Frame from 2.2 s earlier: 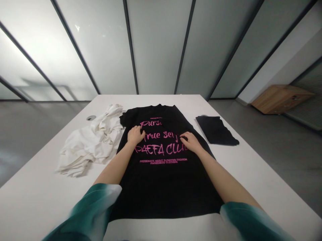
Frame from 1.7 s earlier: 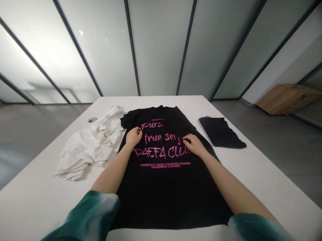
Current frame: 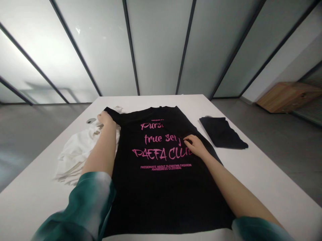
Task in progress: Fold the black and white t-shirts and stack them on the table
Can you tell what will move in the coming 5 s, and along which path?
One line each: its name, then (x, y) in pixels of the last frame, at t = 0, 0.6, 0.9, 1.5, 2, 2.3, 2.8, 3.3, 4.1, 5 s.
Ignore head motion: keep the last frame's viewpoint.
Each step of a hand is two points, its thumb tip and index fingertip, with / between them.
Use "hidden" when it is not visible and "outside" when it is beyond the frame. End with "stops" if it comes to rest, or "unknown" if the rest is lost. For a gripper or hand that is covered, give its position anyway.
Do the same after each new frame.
right hand: (185, 141)/(183, 141) (184, 141)/(182, 141) (184, 141)/(182, 141) (184, 132)/(183, 130) (191, 126)/(192, 127) (195, 125)/(195, 126) (194, 123)/(195, 122) (172, 129)/(177, 123) (196, 151)/(193, 146) (209, 163)/(216, 167)

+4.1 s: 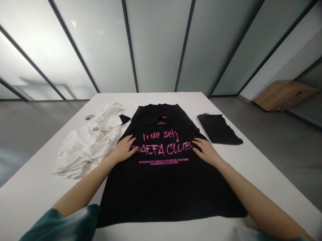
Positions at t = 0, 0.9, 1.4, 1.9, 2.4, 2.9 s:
black t-shirt with pink lettering: (163, 147) (163, 149) (163, 151) (162, 151) (162, 136) (163, 136)
left hand: (137, 147)/(136, 138) (128, 158)/(124, 160) (119, 179)/(116, 178) (97, 191)/(103, 171) (125, 152)/(126, 145) (118, 151)/(124, 140)
right hand: (193, 147)/(190, 142) (205, 158)/(212, 162) (224, 187)/(226, 188) (249, 188)/(243, 173) (208, 145)/(210, 149) (211, 146)/(209, 147)

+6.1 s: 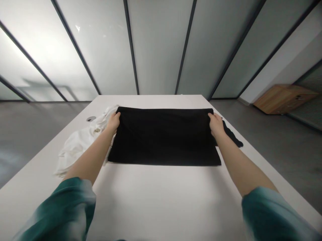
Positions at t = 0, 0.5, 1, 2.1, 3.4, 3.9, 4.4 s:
right hand: (207, 113)/(206, 116) (183, 114)/(189, 108) (179, 141)/(183, 134) (168, 145)/(168, 137) (178, 151)/(175, 150) (175, 151)/(173, 151) (174, 152)/(174, 152)

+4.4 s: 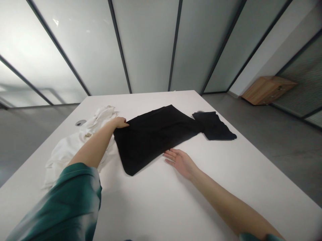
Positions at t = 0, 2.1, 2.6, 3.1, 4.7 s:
black t-shirt with pink lettering: (155, 134) (161, 142) (161, 100) (160, 137) (161, 135)
left hand: (128, 125)/(126, 126) (145, 112)/(146, 115) (132, 71)/(134, 75) (134, 152)/(135, 151) (140, 125)/(136, 119)
right hand: (172, 151)/(171, 151) (193, 134)/(192, 137) (194, 84)/(196, 87) (191, 152)/(197, 154) (181, 125)/(185, 118)

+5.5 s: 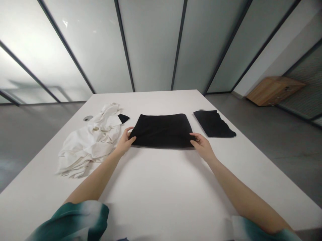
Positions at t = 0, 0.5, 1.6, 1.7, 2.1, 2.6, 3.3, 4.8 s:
black t-shirt with pink lettering: (163, 131) (164, 133) (163, 134) (163, 134) (163, 134) (163, 135) (168, 137) (165, 136)
left hand: (137, 138)/(135, 129) (140, 138)/(141, 131) (157, 136)/(152, 126) (157, 136)/(152, 126) (155, 137)/(151, 135) (154, 160)/(149, 146) (153, 135)/(150, 128) (143, 158)/(149, 143)
right hand: (191, 141)/(189, 135) (189, 139)/(187, 135) (170, 134)/(174, 127) (170, 134)/(173, 127) (178, 127)/(182, 120) (176, 124)/(178, 122) (187, 148)/(187, 143) (187, 151)/(179, 143)

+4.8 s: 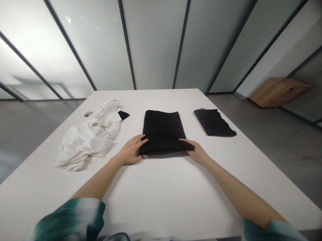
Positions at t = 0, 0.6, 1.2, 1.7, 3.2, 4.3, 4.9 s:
black t-shirt with pink lettering: (164, 133) (164, 135) (165, 135) (163, 125) (164, 126) (159, 131) (158, 132)
left hand: (142, 155)/(148, 139) (145, 147)/(153, 135) (146, 145)/(151, 143) (147, 121)/(148, 125) (140, 130)/(141, 126) (138, 131)/(136, 128) (137, 130)/(136, 128)
right hand: (186, 148)/(178, 141) (185, 151)/(174, 136) (184, 147)/(178, 140) (176, 122)/(175, 126) (190, 127)/(188, 126) (161, 155)/(159, 156) (162, 128)/(166, 129)

